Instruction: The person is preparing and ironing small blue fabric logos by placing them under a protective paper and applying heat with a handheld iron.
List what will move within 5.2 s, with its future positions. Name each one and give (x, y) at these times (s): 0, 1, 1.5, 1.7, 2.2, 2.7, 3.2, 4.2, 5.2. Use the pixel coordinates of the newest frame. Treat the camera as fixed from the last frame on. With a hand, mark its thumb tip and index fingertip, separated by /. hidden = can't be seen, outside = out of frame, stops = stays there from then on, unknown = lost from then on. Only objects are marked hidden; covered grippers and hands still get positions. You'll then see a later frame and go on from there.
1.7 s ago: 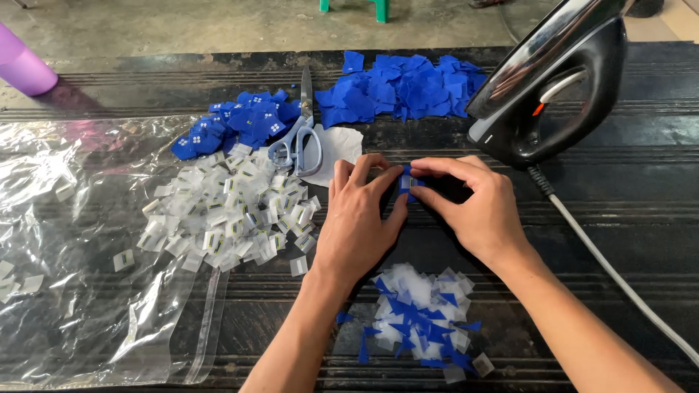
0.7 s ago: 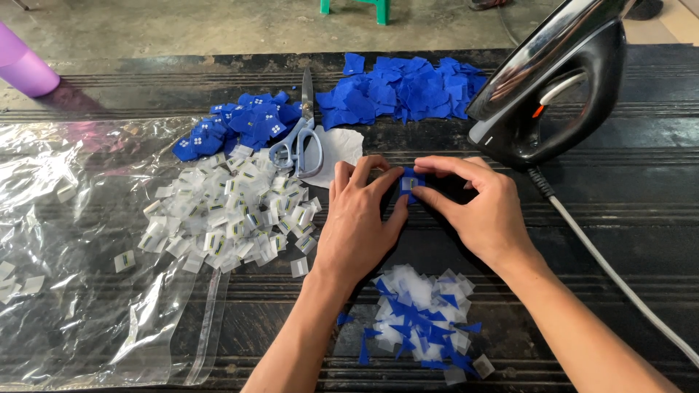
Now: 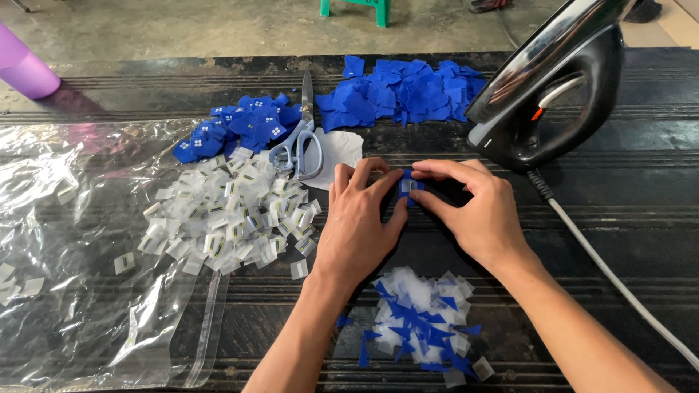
white protective paper: (332, 158) (332, 158) (332, 158) (332, 158) (332, 158) (336, 155) (339, 155) (419, 173) (419, 192)
left hand: (402, 205)/(401, 177) (402, 204)/(401, 176) (403, 205)/(400, 175) (402, 204)/(401, 177) (402, 205)/(401, 176) (367, 198)/(353, 176) (349, 184)/(349, 165) (386, 182)/(376, 153) (403, 201)/(394, 179)
right hand: (413, 194)/(412, 166) (411, 195)/(413, 163) (410, 194)/(413, 165) (411, 195)/(413, 166) (416, 193)/(419, 163) (415, 198)/(417, 166) (421, 182)/(424, 164) (444, 168)/(443, 166) (424, 192)/(428, 177)

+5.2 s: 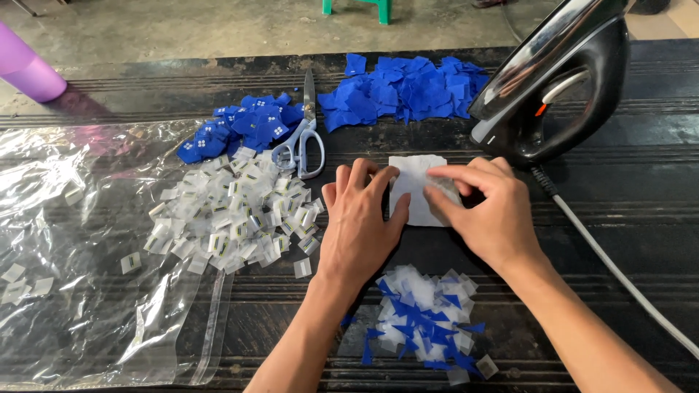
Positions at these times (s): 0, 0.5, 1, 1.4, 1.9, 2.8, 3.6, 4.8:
black and chrome iron: (555, 86) (555, 86) (555, 86) (555, 86) (558, 73) (530, 195) (529, 195) (541, 163)
left hand: (405, 199)/(396, 177) (408, 203)/(394, 178) (408, 204)/(399, 176) (407, 199)/(401, 178) (408, 196)/(400, 174) (417, 206)/(399, 171) stops
right hand: (426, 190)/(430, 175) (422, 195)/(430, 178) (437, 168)/(442, 164) (553, 130)/(611, 161) (586, 86)/(592, 96) (480, 156)/(531, 151) (479, 159)/(531, 160) (507, 111)/(558, 110)

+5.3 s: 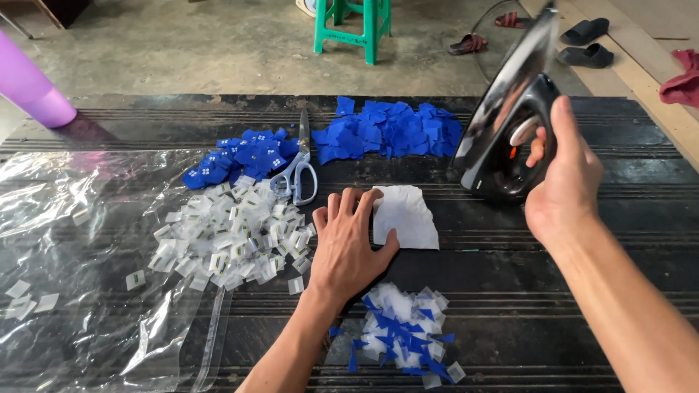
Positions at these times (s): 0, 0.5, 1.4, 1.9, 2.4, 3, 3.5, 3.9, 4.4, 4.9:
black and chrome iron: (513, 122) (522, 131) (518, 138) stops
white protective paper: (404, 217) (405, 217) (399, 208) (383, 185) (353, 193) (338, 184) stops
small blue fabric piece: hidden hidden hidden (385, 212) (404, 209) (396, 218) (397, 216) (397, 218) stops
translucent logo transfer film: hidden hidden hidden (385, 209) (404, 208) (395, 216) (396, 215) (395, 217) stops
left hand: (393, 232)/(379, 199) (396, 252)/(396, 224) (401, 246)/(394, 221) (362, 209)/(371, 203) (353, 204)/(350, 208) (384, 211)/(370, 193) (388, 228)/(390, 194) (389, 231)/(391, 208) (392, 235)/(392, 211) (393, 237)/(391, 213)
right hand: (560, 103)/(549, 119) (569, 132)/(547, 155) (438, 217)/(437, 210) (421, 226)/(406, 206) (422, 232)/(408, 220) (409, 228)/(405, 215) (398, 227)/(398, 207) (399, 224)/(400, 207) (403, 220)/(402, 211) (402, 219)/(402, 211)

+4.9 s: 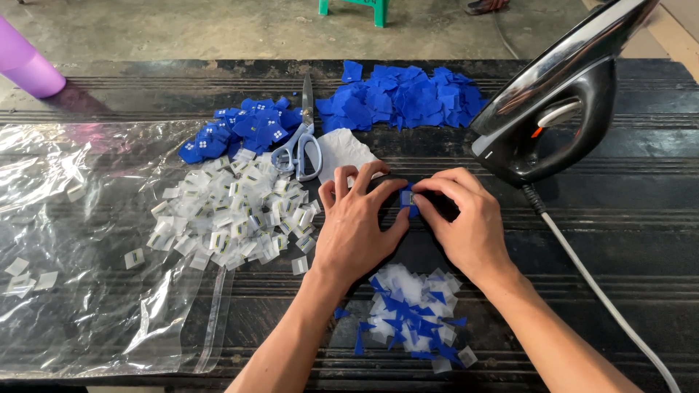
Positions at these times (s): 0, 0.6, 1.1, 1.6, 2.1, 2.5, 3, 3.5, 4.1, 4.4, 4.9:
small blue fabric piece: (408, 200) (412, 201) (412, 202) (411, 201) (411, 202) (410, 203) (397, 186) (253, 117) stops
translucent logo transfer film: (407, 199) (421, 197) (419, 278) hidden hidden hidden hidden hidden hidden hidden hidden
left hand: (404, 216)/(402, 189) (406, 218)/(404, 188) (403, 217)/(403, 186) (403, 219)/(403, 188) (403, 219)/(403, 188) (402, 216)/(404, 190) (391, 194)/(389, 169) (257, 117)/(257, 112) (374, 166)/(379, 150) (370, 182)/(374, 173) (356, 188)/(365, 170)
right hand: (414, 195)/(415, 187) (425, 198)/(428, 195) (431, 286)/(422, 276) (424, 221)/(414, 210) (433, 205)/(421, 194) (416, 209)/(418, 192) (413, 195)/(413, 191) (417, 192)/(414, 198) (414, 190)/(415, 195) (391, 158)/(378, 148) (373, 146)/(372, 135)

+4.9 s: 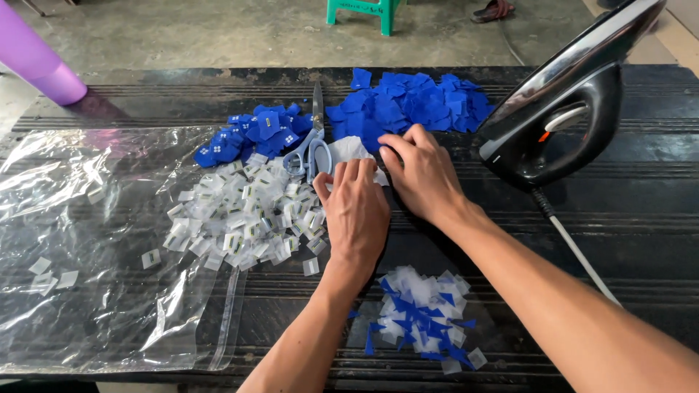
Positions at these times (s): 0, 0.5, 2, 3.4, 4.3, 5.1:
small blue fabric piece: (384, 140) (413, 160) (421, 195) (413, 195) stops
left hand: (367, 191)/(375, 174) (384, 195)/(396, 170) (394, 186)/(413, 160) (365, 203)/(374, 184) (336, 207)/(333, 200) (312, 205)/(313, 194)
right hand: (383, 150)/(382, 140) (424, 187)/(422, 168) (439, 194)/(433, 189) (423, 201)/(423, 191) (428, 195)/(426, 193) (429, 194)/(427, 192)

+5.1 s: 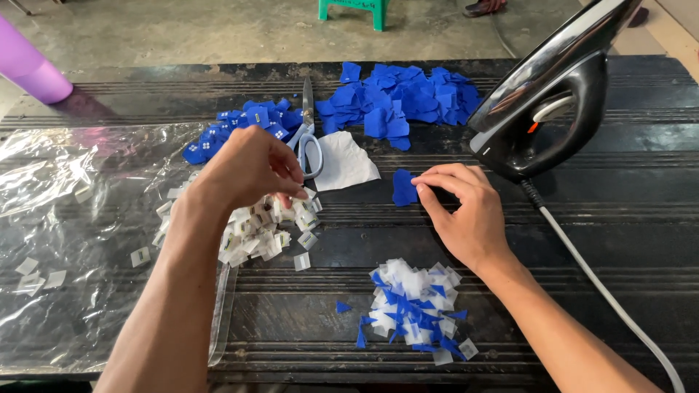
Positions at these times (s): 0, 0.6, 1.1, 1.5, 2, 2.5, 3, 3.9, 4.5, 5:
translucent logo transfer film: (305, 194) (394, 173) (410, 184) (413, 182) (415, 177) (399, 183) stops
left hand: (301, 199)/(301, 188) (388, 168)/(403, 158) (403, 180)/(402, 160) (405, 182)/(403, 163) (390, 169)/(395, 158) (395, 193)/(394, 172) (395, 198)/(393, 174) stops
right hand: (418, 185)/(416, 184) (415, 187)/(415, 180) (414, 190)/(414, 176) (408, 190)/(415, 175) (416, 187)/(419, 174) (406, 188)/(402, 178) (405, 188)/(403, 174) stops

